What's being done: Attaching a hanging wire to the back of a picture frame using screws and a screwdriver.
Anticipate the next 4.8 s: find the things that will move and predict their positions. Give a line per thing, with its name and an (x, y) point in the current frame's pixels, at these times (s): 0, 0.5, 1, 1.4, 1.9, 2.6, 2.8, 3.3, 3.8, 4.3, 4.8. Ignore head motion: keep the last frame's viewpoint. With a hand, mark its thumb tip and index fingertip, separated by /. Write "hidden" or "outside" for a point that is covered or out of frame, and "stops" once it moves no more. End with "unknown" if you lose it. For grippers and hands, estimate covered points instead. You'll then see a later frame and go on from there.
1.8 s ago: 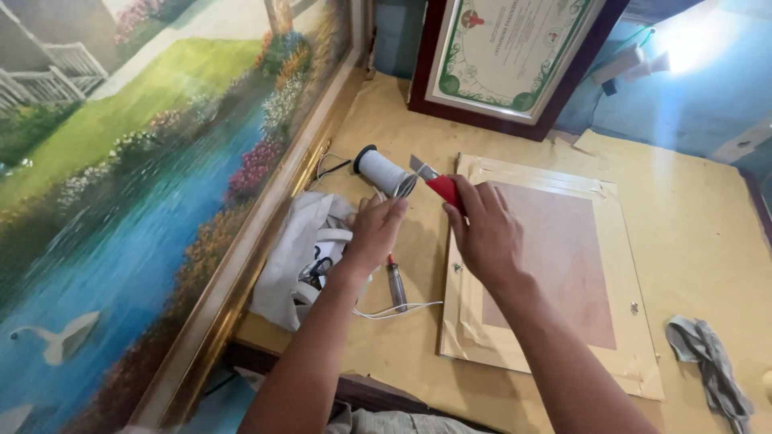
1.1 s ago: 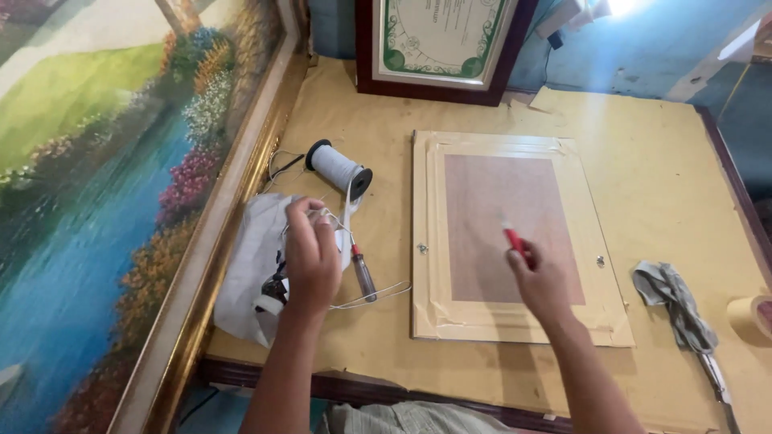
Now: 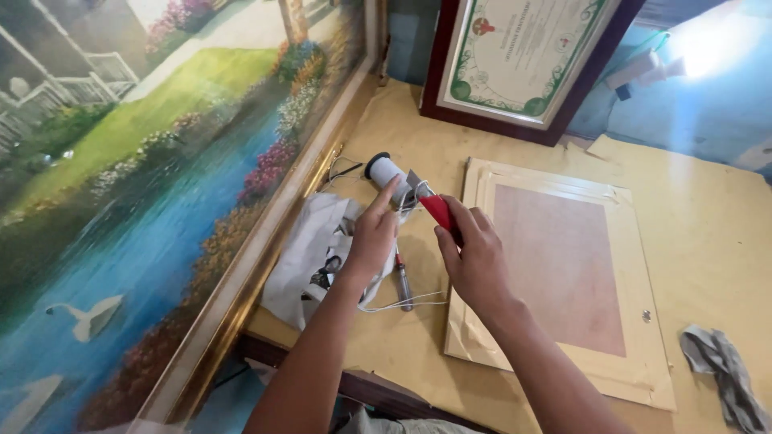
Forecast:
red utility knife: (438, 211) (483, 217) (628, 286) (706, 346) (709, 361) stops
length of white hanging cord: (384, 305) (404, 302) (383, 278) (465, 268) (528, 325) (528, 322) (582, 298) (527, 304) (543, 308) (535, 307) (531, 305)
left hand: (390, 222)/(400, 180) (414, 218)/(423, 225) (338, 235)/(329, 209) (521, 251)/(513, 206) (603, 354)/(621, 308) (541, 312)/(536, 269) (488, 273)/(485, 251) (463, 275)/(463, 278) (467, 277)/(464, 273) (461, 273)/(468, 265) (463, 273)/(465, 270)
right hand: (437, 230)/(444, 198) (487, 236)/(496, 210) (625, 300)/(627, 290) (699, 352)/(717, 341) (649, 320)/(620, 308) (641, 279)/(615, 269) outside/(769, 215) (497, 286)/(497, 277) (490, 287)/(488, 281) (482, 282)/(482, 276) (474, 276)/(473, 273)

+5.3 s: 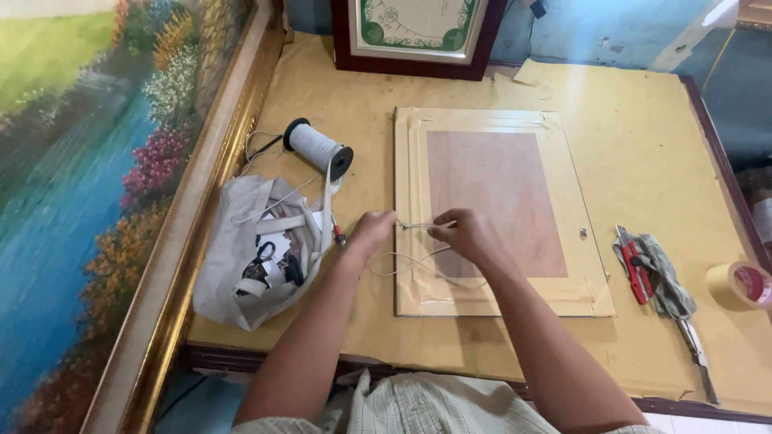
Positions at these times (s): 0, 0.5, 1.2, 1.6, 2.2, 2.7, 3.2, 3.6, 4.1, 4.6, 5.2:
length of white hanging cord: (425, 257) (429, 229) (494, 230) (495, 231) (520, 148) (550, 209) (544, 265) (529, 279) (522, 271) (516, 267) (510, 270)
left hand: (399, 217)/(396, 229) (405, 164)/(406, 163) (479, 217)/(482, 205) (487, 219)/(489, 213) (472, 172)/(483, 191) (459, 179)/(435, 195) (536, 237)/(536, 236) (577, 240)/(575, 240) (584, 232)/(577, 234) (577, 226)/(581, 230) (573, 228)/(582, 224)
right hand: (431, 234)/(436, 223) (484, 242)/(489, 223) (496, 220)/(507, 187) (491, 206)/(504, 187) (609, 131)/(638, 117) (702, 158)/(739, 159) (677, 228)/(701, 223) (609, 257)/(631, 241) (600, 249)/(614, 229) (595, 232)/(610, 215) (583, 235)/(589, 220)

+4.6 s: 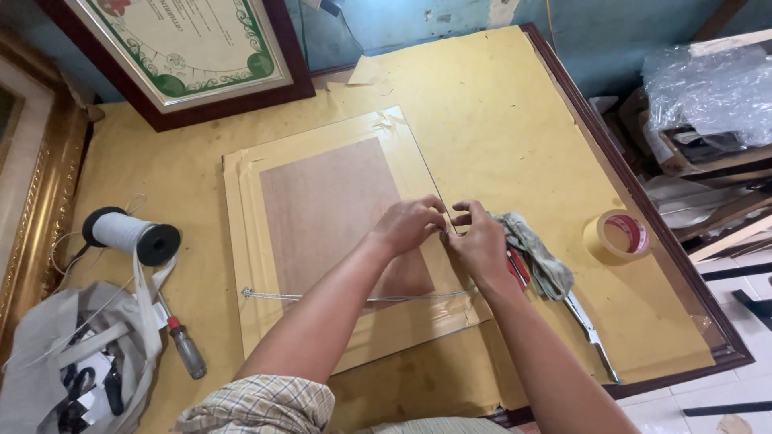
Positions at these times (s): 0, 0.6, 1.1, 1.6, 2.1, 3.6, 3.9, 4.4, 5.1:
length of white hanging cord: (380, 298) (381, 300) (386, 298) (343, 268) (345, 267) stops
left hand: (436, 229)/(442, 231) (434, 231)/(440, 224) (437, 224)/(436, 224) (441, 190)/(458, 210) (440, 236)/(438, 223) (434, 229)/(439, 227) (435, 226)/(435, 225) (432, 230)/(432, 224) (438, 229)/(439, 231)
right hand: (445, 235)/(458, 209) (445, 237)/(447, 217) (450, 235)/(448, 221) (462, 191)/(454, 193) (454, 253)/(461, 251) (449, 238)/(454, 227) (455, 235)/(453, 222) (447, 236)/(450, 220) (446, 233)/(451, 227)

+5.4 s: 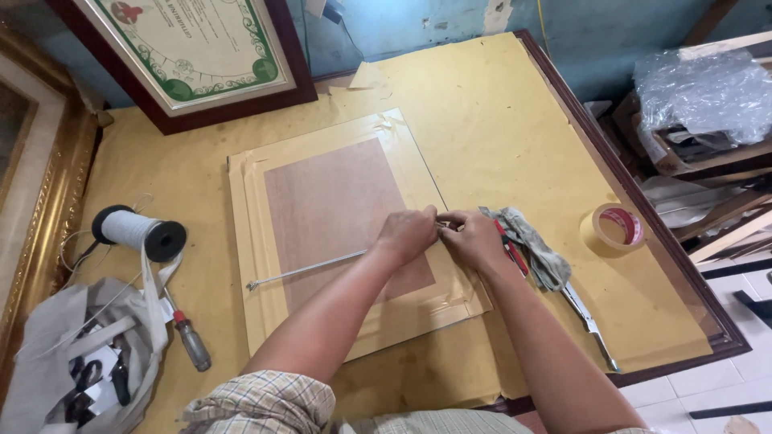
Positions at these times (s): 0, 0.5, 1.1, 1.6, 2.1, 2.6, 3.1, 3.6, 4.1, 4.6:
length of white hanging cord: (347, 257) (345, 256) (350, 256) (343, 259) (353, 288) (350, 305) (360, 328) (360, 306) (346, 251) (341, 251)
left hand: (432, 224)/(425, 223) (438, 208)/(431, 194) (449, 221)/(449, 199) (400, 245)/(393, 221) (395, 282)/(386, 280) (407, 351)/(375, 299) (400, 349)/(377, 341) (414, 318)/(397, 312) (427, 216)/(425, 219) (425, 225)/(430, 220)
right hand: (442, 232)/(436, 219) (449, 213)/(454, 211) (454, 215)/(456, 216) (445, 231)/(442, 224) (439, 243)/(434, 236) (441, 241)/(438, 237) (441, 240)/(436, 237) (440, 239)/(436, 238) (438, 220)/(436, 210) (433, 226)/(429, 218)

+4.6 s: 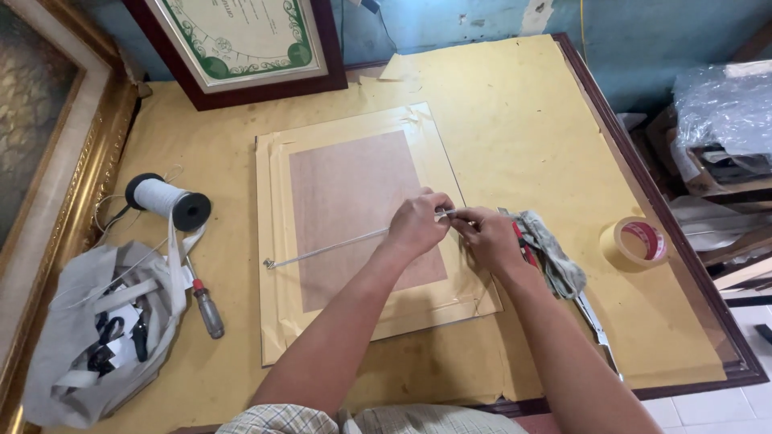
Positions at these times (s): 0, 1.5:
length of white hanging cord: (361, 237) (369, 259)
right hand: (453, 222)/(450, 214) (467, 222)/(472, 205)

